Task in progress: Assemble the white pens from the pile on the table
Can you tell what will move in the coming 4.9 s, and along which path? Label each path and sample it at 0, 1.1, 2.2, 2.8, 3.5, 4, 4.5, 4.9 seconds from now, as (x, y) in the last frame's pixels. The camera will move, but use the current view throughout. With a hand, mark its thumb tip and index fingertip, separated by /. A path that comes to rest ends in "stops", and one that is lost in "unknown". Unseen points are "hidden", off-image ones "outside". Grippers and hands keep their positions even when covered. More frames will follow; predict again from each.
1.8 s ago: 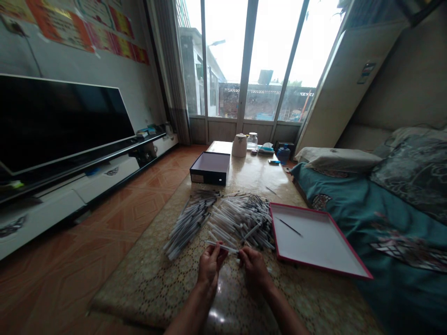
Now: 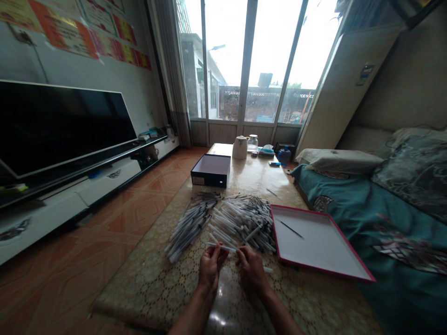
white pen: (224, 248) (224, 248) (221, 241) (216, 232) hidden hidden hidden hidden
white pen: hidden hidden hidden hidden (179, 240) (222, 252) (232, 268) (234, 263)
left hand: (221, 245)/(220, 246) (221, 245)/(220, 246) (216, 239)/(215, 241) (219, 230)/(218, 229) (188, 244)/(189, 243) (224, 250)/(220, 253) (231, 275)/(231, 274) (232, 270)/(231, 271)
right hand: (238, 250)/(236, 256) (238, 251)/(238, 256) (277, 231)/(275, 237) (266, 216)/(266, 216) (242, 255)/(237, 258) (232, 265)/(228, 265) unknown

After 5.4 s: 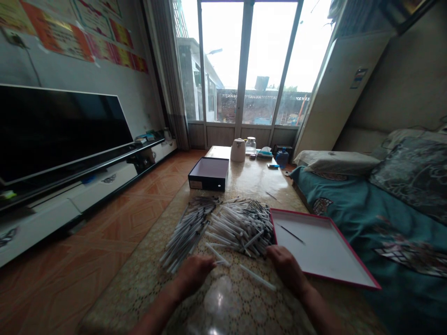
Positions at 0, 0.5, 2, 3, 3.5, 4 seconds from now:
white pen: (215, 263) (228, 266) (226, 261) (226, 261) (226, 261) (222, 259)
left hand: (221, 267)/(217, 276) (229, 251)/(231, 254) (221, 257)/(221, 259) (222, 257)/(220, 259) stops
right hand: (263, 257)/(263, 262) (257, 224)/(256, 219) (241, 267)/(240, 269) (241, 265)/(239, 267) (240, 267)/(239, 265) (248, 264)/(248, 268)

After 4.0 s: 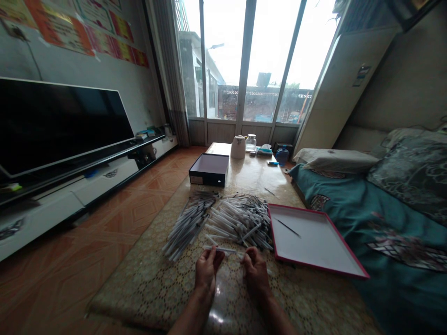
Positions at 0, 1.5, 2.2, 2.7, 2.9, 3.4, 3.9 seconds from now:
white pen: hidden (193, 230) (222, 252) (223, 254) (227, 255) (228, 265) (230, 269)
left hand: (217, 247)/(216, 248) (200, 234)/(200, 233) (224, 252)/(220, 255) (212, 250)/(215, 243) (224, 258)/(226, 256) (226, 268)/(224, 269) (227, 271)/(224, 276)
right hand: (245, 253)/(245, 257) (248, 253)/(244, 249) (235, 264)/(233, 261) (235, 261)/(232, 262) (236, 261)/(232, 261) (232, 269)/(233, 273) (237, 274)/(236, 277)

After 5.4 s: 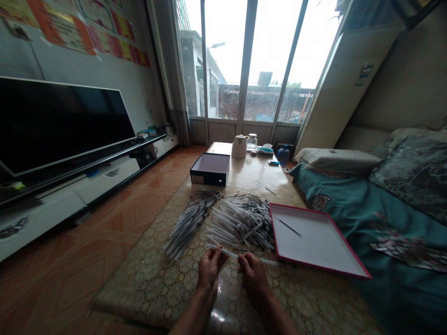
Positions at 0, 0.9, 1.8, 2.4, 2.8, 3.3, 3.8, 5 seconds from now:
white pen: (226, 251) (225, 250) (224, 250) (225, 250) (225, 251) (221, 250) (223, 250) (209, 239)
left hand: (223, 248)/(221, 248) (222, 247)/(220, 247) (222, 247)/(220, 248) (222, 248)/(221, 249) (220, 246)/(219, 252) (218, 245)/(217, 250) (218, 246)/(217, 249) (211, 237)/(209, 236)
right hand: (240, 255)/(240, 267) (239, 257)/(238, 254) (241, 253)/(238, 264) (241, 256)/(237, 259) (242, 257)/(241, 256) (243, 254)/(246, 254) (237, 253)/(239, 258) (262, 247)/(263, 250)

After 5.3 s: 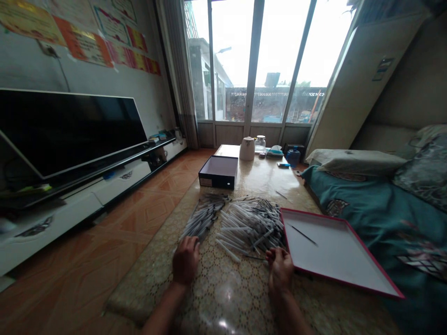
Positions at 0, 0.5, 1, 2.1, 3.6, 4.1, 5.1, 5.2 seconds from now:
white pen: hidden (188, 238) (217, 250) (240, 261) (229, 265) (236, 258) stops
left hand: (198, 245)/(201, 240) (196, 243)/(198, 241) (225, 247)/(221, 249) (238, 266)/(241, 262) (231, 244)/(233, 248) (230, 254)/(229, 254) stops
right hand: (277, 245)/(277, 249) (272, 244)/(279, 238) (261, 262)/(258, 260) (250, 267)/(246, 268) (266, 226)/(266, 221) (252, 260)/(251, 276) (251, 264)/(251, 270) (251, 265)/(250, 264)

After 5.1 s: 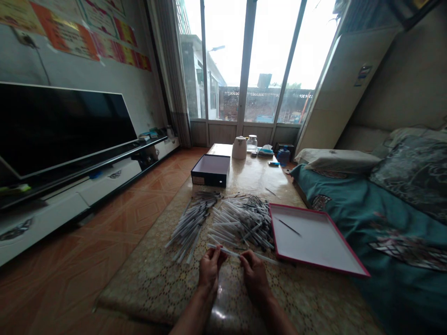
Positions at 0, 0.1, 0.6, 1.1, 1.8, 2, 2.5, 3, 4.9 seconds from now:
white pen: (226, 251) (226, 251) (226, 250) (227, 251) (227, 251) (225, 250) (215, 241) (224, 223) hidden
left hand: (222, 247)/(221, 247) (222, 247)/(221, 247) (222, 247)/(220, 247) (222, 248)/(221, 248) (221, 246)/(220, 253) (220, 246)/(219, 251) (209, 236)/(209, 242) (230, 220)/(227, 218) (194, 229)/(175, 228)
right hand: (240, 255)/(240, 261) (240, 256)/(240, 256) (242, 254)/(238, 262) (242, 255)/(239, 265) (244, 257)/(242, 254) (241, 259)/(240, 255) (256, 246)/(255, 246) (265, 219)/(267, 217) (259, 244)/(256, 241)

